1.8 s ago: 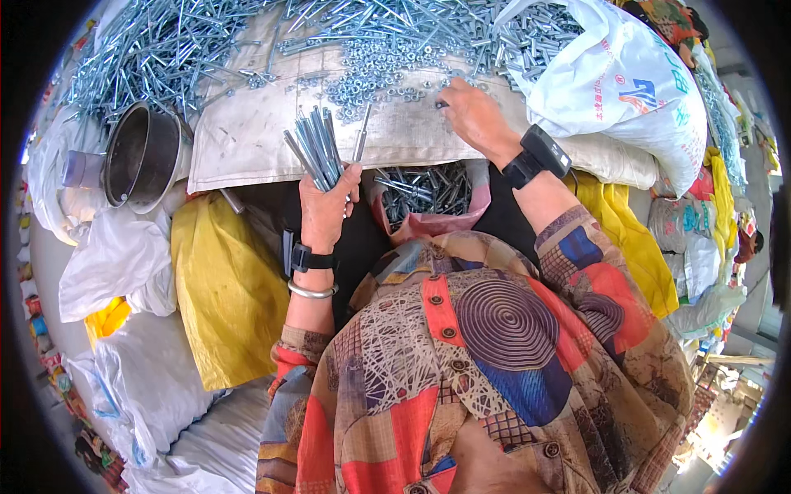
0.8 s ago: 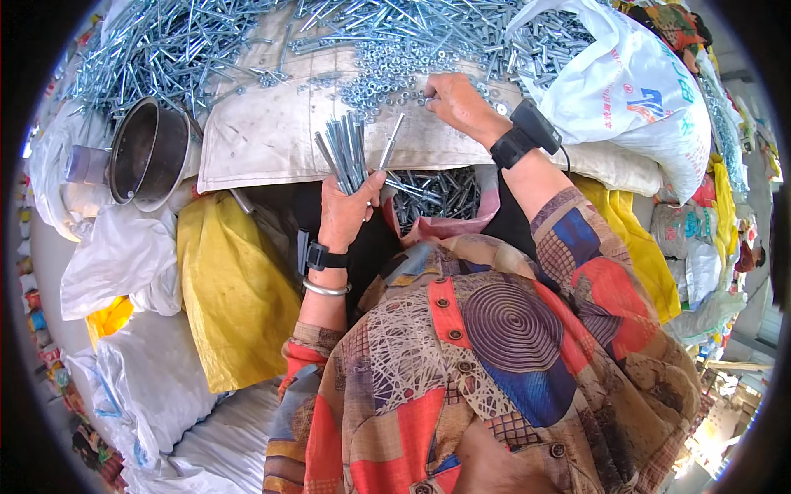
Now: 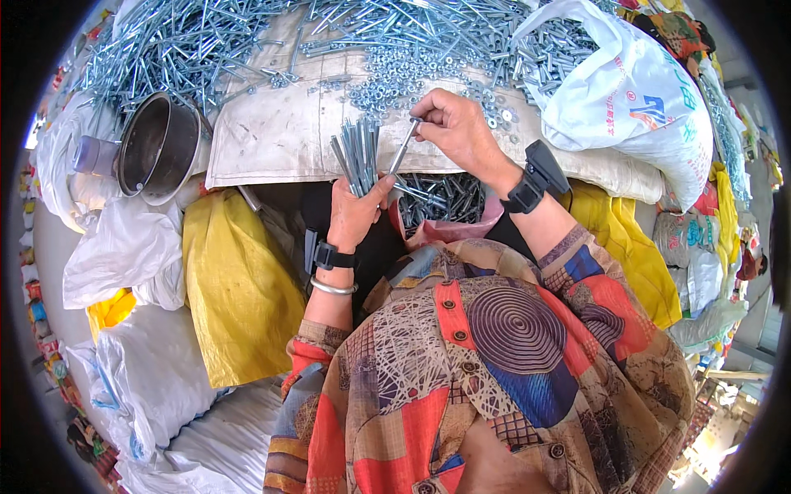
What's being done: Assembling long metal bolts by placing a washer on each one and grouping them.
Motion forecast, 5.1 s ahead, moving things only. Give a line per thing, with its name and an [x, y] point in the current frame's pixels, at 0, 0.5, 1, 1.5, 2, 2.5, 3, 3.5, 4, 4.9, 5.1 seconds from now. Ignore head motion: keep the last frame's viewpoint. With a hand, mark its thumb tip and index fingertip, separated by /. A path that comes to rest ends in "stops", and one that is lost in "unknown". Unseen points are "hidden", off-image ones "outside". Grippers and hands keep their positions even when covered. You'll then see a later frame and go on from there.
bundle of long metal bolts: [358, 158] [353, 157] [357, 158] [372, 165] [355, 148] [352, 83] [382, 72] [378, 73] [383, 74] [386, 80] [389, 80]
long metal bolt: [402, 149] [398, 146] [398, 147] [410, 154] [404, 149] [406, 120] [405, 113] [401, 124] [403, 126] hidden hidden
flat metal washer: [415, 120] [398, 142] [399, 143] [410, 154] hidden hidden hidden hidden hidden hidden hidden
left hand: [392, 178]/[388, 184] [389, 177]/[385, 182] [391, 176]/[388, 181] [396, 180]/[389, 184] [392, 165]/[390, 171] [400, 105]/[396, 100] [412, 90]/[405, 89] [406, 90]/[399, 83] [410, 92]/[402, 90] stops
right hand: [418, 127]/[416, 119] [453, 93]/[445, 86] [413, 114]/[408, 109] [423, 124]/[423, 129] [414, 136]/[403, 135] [408, 118]/[408, 107] [381, 118]/[396, 97] [419, 99]/[406, 84] [428, 93]/[413, 76] [396, 132]/[407, 120] [390, 134]/[404, 119]

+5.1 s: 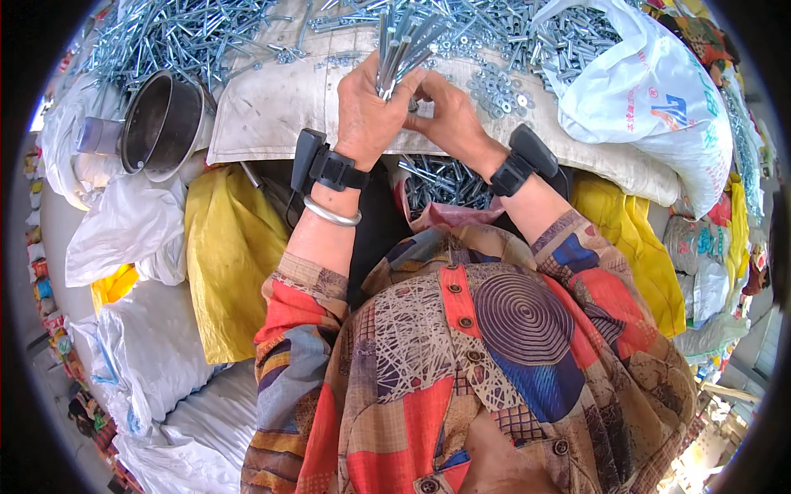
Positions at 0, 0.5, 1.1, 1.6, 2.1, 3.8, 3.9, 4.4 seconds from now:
bundle of long metal bolts: [397, 57] [422, 67] [346, 102] [362, 119] [379, 128] [389, 132] [385, 131] [378, 129]
long metal bolt: hidden hidden hidden hidden [410, 131] [432, 137] [428, 136] [422, 133]
short metal sleeve: hidden hidden hidden [368, 44] [432, 74] [429, 148] [424, 147] [419, 144]
left hand: [420, 74]/[410, 66] [435, 83]/[424, 75] [375, 116]/[377, 133] [386, 139]/[385, 153] [416, 154]/[401, 158] [424, 151]/[420, 161] [420, 149]/[416, 159] [415, 145]/[408, 157]
right hand: [397, 112]/[413, 98] [417, 111]/[417, 96] [411, 77]/[409, 70] [380, 52]/[363, 38] [438, 88]/[431, 60] [459, 133]/[458, 123] [496, 112]/[496, 105] [494, 109]/[494, 102]

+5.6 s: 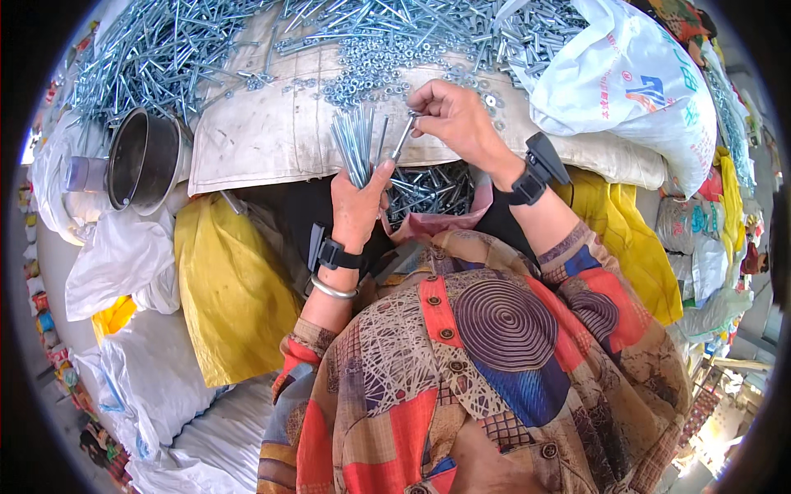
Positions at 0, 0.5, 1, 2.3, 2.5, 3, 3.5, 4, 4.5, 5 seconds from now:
bundle of long metal bolts: [356, 148] [357, 152] [361, 148] [332, 101] [368, 69] [375, 73] [382, 72] [386, 74] [385, 77] [389, 82]
long metal bolt: [400, 143] [398, 151] [405, 146] [410, 105] [408, 108] [404, 116] [399, 123] [401, 126] [402, 128] hidden
short metal sleeve: [397, 152] [394, 160] [399, 159] [409, 118] hidden hidden hidden hidden hidden hidden
flat metal washer: [414, 114] [413, 128] [402, 151] hidden hidden hidden hidden hidden hidden hidden
left hand: [389, 163]/[384, 176] [388, 169]/[383, 181] [396, 165]/[388, 177] [382, 120]/[374, 119] [404, 97]/[395, 91] [403, 93]/[388, 93] [405, 91]/[388, 84] [409, 93]/[392, 84] [411, 95]/[394, 88] [408, 97]/[390, 94]
right hand: [415, 121]/[411, 108] [424, 137]/[410, 126] [450, 80]/[444, 77] [410, 101]/[414, 97] [395, 119]/[401, 108] [371, 125]/[382, 100] [417, 98]/[405, 80] [433, 92]/[412, 72] [413, 109]/[404, 102] [403, 122]/[409, 114]

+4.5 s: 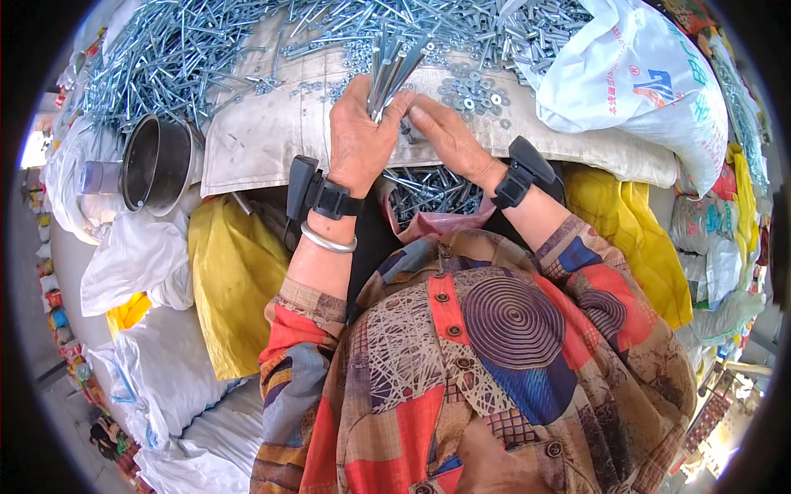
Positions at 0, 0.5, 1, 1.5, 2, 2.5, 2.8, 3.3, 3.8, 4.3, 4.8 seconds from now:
bundle of long metal bolts: [387, 79] [391, 84] [382, 87] [367, 127] [379, 147] [380, 145] [383, 148] [359, 153] [349, 152] [349, 153] [360, 152]
long metal bolt: hidden hidden hidden hidden [408, 145] [429, 141] [432, 144] [399, 152] [389, 149] [389, 147] [404, 145]
short metal sleeve: hidden hidden hidden hidden hidden [465, 89] [456, 106] [398, 161] [388, 157] [388, 155] [400, 152]
left hand: [413, 96]/[396, 90] [411, 98]/[393, 96] [414, 102]/[393, 100] [385, 141]/[389, 159] [400, 167]/[397, 177] [413, 168]/[408, 177] [418, 172]/[411, 179] [385, 163]/[389, 179] [377, 161]/[382, 176] [381, 161]/[382, 177] [393, 164]/[388, 178]
right hand: [417, 109]/[409, 102] [408, 123]/[414, 114] [400, 137]/[411, 126] [487, 93]/[487, 88] [517, 72]/[511, 66] [474, 84]/[463, 72] [466, 102]/[461, 90] [453, 103]/[447, 103] [445, 87]/[446, 85] [414, 94]/[412, 90] [415, 124]/[410, 111]

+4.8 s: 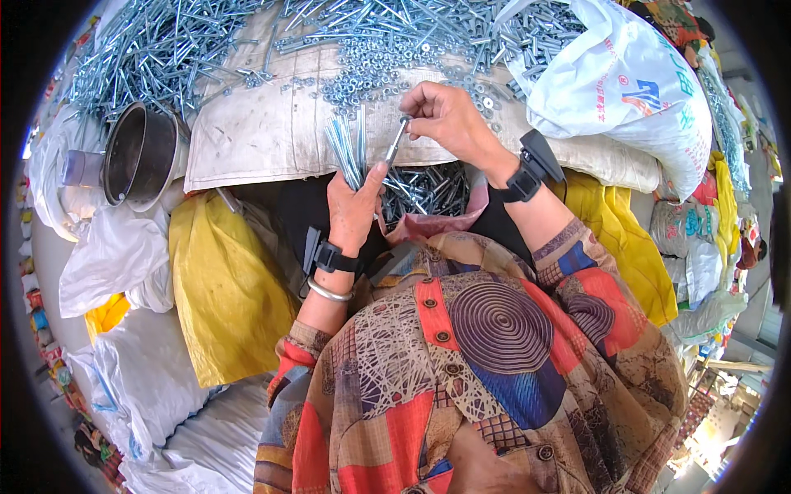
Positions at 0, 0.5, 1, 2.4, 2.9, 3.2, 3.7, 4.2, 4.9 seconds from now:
bundle of long metal bolts: [350, 152] [350, 153] [347, 151] [324, 107] [382, 72] [390, 69] [376, 67] [373, 69] [381, 72]
long metal bolt: [394, 146] [393, 147] [389, 143] [405, 89] [401, 100] [398, 106] [393, 117] stops
short metal sleeve: [391, 153] [390, 153] [385, 151] [402, 101] hidden hidden hidden hidden hidden
flat metal washer: [405, 117] [403, 121] [389, 141] hidden hidden hidden hidden hidden hidden
left hand: [383, 165]/[377, 179] [382, 166]/[375, 180] [380, 162]/[374, 175] [363, 120]/[359, 129] [404, 92]/[394, 87] [408, 89]/[394, 80] [398, 86]/[383, 78] [396, 86]/[380, 79] [397, 88]/[379, 87]
right hand: [407, 125]/[403, 112] [412, 131]/[407, 119] [398, 75]/[394, 71] [408, 89]/[406, 81] [391, 127]/[401, 115] [368, 119]/[379, 97] [422, 91]/[401, 83] [421, 87]/[400, 76] [410, 103]/[398, 107]

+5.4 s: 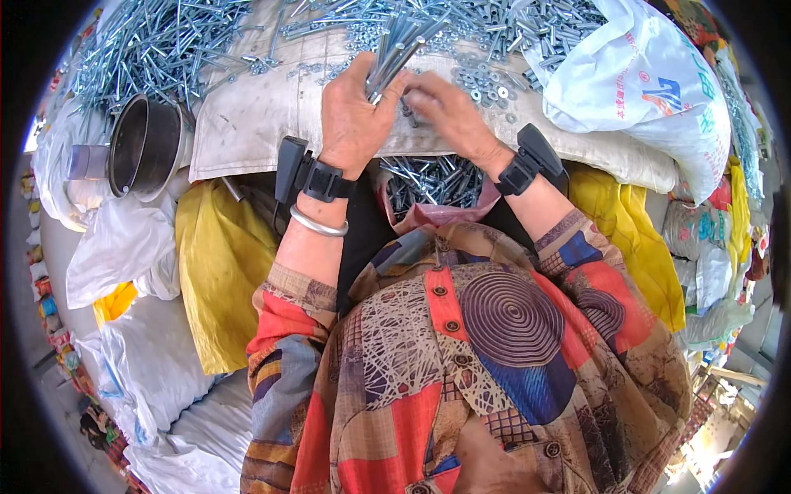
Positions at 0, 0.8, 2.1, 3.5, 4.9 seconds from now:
bundle of long metal bolts: [392, 61] [357, 168] [357, 192] [361, 169] [363, 152]
short metal sleeve: hidden hidden hidden [495, 58] [407, 156]
left hand: [410, 75]/[387, 74] [382, 181]/[362, 187] [359, 220]/[355, 213] [393, 188]/[386, 197] [391, 167]/[382, 177]
right hand: [412, 94]/[411, 97] [432, 194]/[437, 179] [420, 203]/[411, 170] [496, 69]/[494, 62] [415, 135]/[404, 126]

